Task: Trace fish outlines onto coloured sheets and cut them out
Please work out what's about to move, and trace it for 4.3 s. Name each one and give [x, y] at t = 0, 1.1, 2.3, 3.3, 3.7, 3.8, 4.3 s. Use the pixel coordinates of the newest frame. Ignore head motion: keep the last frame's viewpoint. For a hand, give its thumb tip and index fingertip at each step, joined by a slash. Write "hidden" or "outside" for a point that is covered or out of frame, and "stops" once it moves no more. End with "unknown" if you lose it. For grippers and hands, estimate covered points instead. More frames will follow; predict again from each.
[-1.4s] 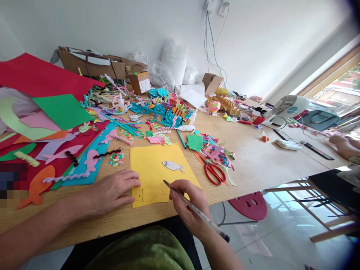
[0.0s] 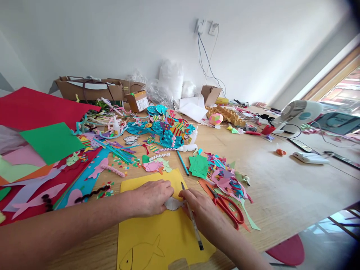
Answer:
clear ballpoint pen with black ends: [191, 214] [210, 206] [202, 214] [190, 216] stops
plain white paper fish template: [173, 203] [175, 192] [190, 183] stops
left hand: [163, 205]/[167, 203] [165, 193]/[169, 191] [124, 142]/[129, 140] [134, 139]/[133, 136] [135, 134]/[135, 131] [135, 135]/[134, 133] [133, 136]/[133, 133]
right hand: [187, 205]/[178, 201] [188, 191]/[191, 186] [194, 195]/[190, 195] [185, 207]/[178, 208] stops

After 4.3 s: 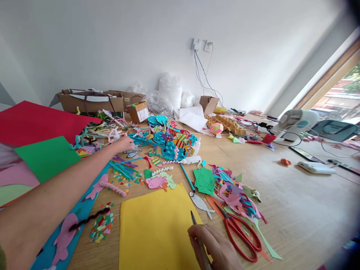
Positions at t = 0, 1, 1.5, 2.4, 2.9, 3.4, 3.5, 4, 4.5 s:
clear ballpoint pen with black ends: [202, 247] hidden hidden [199, 247] [198, 248] [197, 250] [198, 251] [218, 262] [200, 260]
striped white paper fish template: [135, 149] [135, 147] [134, 147] [134, 147] [134, 147] [133, 145] [134, 142] [149, 144] [168, 259]
left hand: [134, 148]/[134, 145] [136, 150]/[136, 148] [136, 151]/[135, 149] [135, 150]/[134, 147] [135, 150]/[134, 148] [133, 144]/[133, 141] [134, 142]/[133, 139] [144, 144]/[147, 144] [162, 239]/[163, 235]

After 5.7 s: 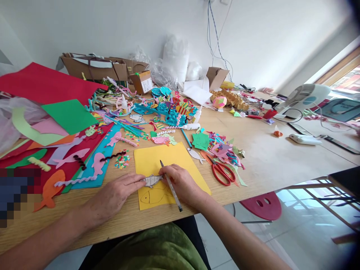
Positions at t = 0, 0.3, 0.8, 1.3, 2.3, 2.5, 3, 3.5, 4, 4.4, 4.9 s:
clear ballpoint pen with black ends: [171, 185] [170, 185] [169, 184] [168, 184] [168, 188] [168, 188] [175, 185] [191, 176] [179, 180] [167, 180] [162, 183]
striped white paper fish template: [152, 181] [153, 180] [153, 180] [153, 179] [151, 181] [152, 180] [154, 180] [155, 179] [150, 180] [146, 182] [144, 179]
left hand: [128, 186]/[147, 184] [130, 187]/[148, 184] [133, 183]/[148, 184] [134, 182]/[148, 185] [145, 180]/[149, 188] [147, 180]/[148, 188] [149, 179]/[152, 183] [148, 179]/[153, 184] [146, 177]/[152, 184] [147, 175]/[147, 183] [143, 177]/[145, 183]
right hand: [163, 178]/[159, 176] [163, 177]/[158, 175] [163, 177]/[157, 175] [163, 176]/[157, 174] [161, 179]/[155, 178] [161, 178]/[155, 179] [162, 175]/[162, 177] [169, 171]/[171, 176] [160, 182]/[161, 184] [155, 184]/[152, 186] [148, 184]/[146, 185]

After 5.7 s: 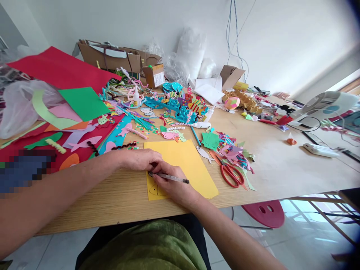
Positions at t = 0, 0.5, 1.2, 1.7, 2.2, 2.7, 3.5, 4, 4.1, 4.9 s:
clear ballpoint pen with black ends: [169, 177] [169, 177] [179, 179] [179, 179] [180, 179] [183, 180] [186, 178] [184, 179] [183, 178] [185, 175]
striped white paper fish template: [152, 170] [152, 170] [156, 173] [157, 174] [159, 174] [162, 173] stops
left hand: [152, 169]/[152, 174] [152, 169]/[153, 175] [158, 170]/[157, 177] [158, 173]/[157, 178] [158, 173]/[158, 178] [159, 173]/[161, 176] stops
right hand: [155, 175]/[153, 176] [156, 177]/[155, 178] [164, 180]/[163, 182] [165, 180]/[165, 182] [167, 181]/[165, 182] [169, 182]/[168, 183] [171, 181]/[170, 182] [169, 180]/[169, 182] [169, 179]/[169, 181] [172, 177]/[172, 179]

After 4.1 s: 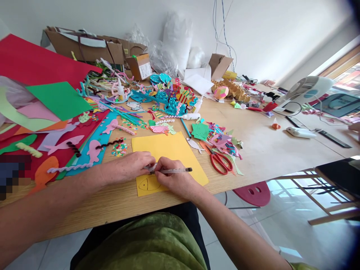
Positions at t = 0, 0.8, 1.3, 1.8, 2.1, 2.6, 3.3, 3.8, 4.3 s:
clear ballpoint pen with black ends: [172, 171] [175, 167] [178, 162] stops
left hand: [151, 169]/[151, 171] [149, 169]/[152, 170] [147, 170]/[151, 170] [147, 169]/[156, 168] [146, 169]/[157, 168] stops
right hand: [159, 173]/[158, 175] [161, 171]/[161, 172] [165, 166]/[165, 168] [165, 166]/[165, 167] [166, 167]/[166, 168] [170, 167]/[170, 168] [171, 165]/[171, 166] stops

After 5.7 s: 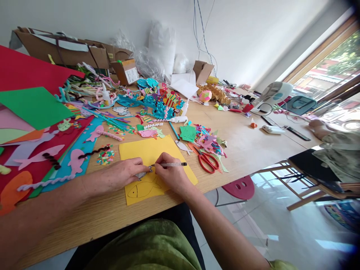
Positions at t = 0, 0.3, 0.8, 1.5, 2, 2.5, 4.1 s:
clear ballpoint pen with black ends: [169, 164] [167, 164] [171, 164] [166, 163] [164, 163] [159, 163] [159, 163]
left hand: [136, 175]/[149, 172] [137, 175]/[147, 174] [137, 175]/[149, 173] [137, 175]/[145, 176] [130, 178]/[145, 177] [128, 179]/[145, 177] [127, 181]/[147, 176]
right hand: [158, 166]/[159, 168] [156, 166]/[156, 168] [159, 166]/[160, 167] [154, 167]/[154, 168] [152, 167]/[151, 168] [148, 167]/[148, 168] [148, 167]/[148, 168]

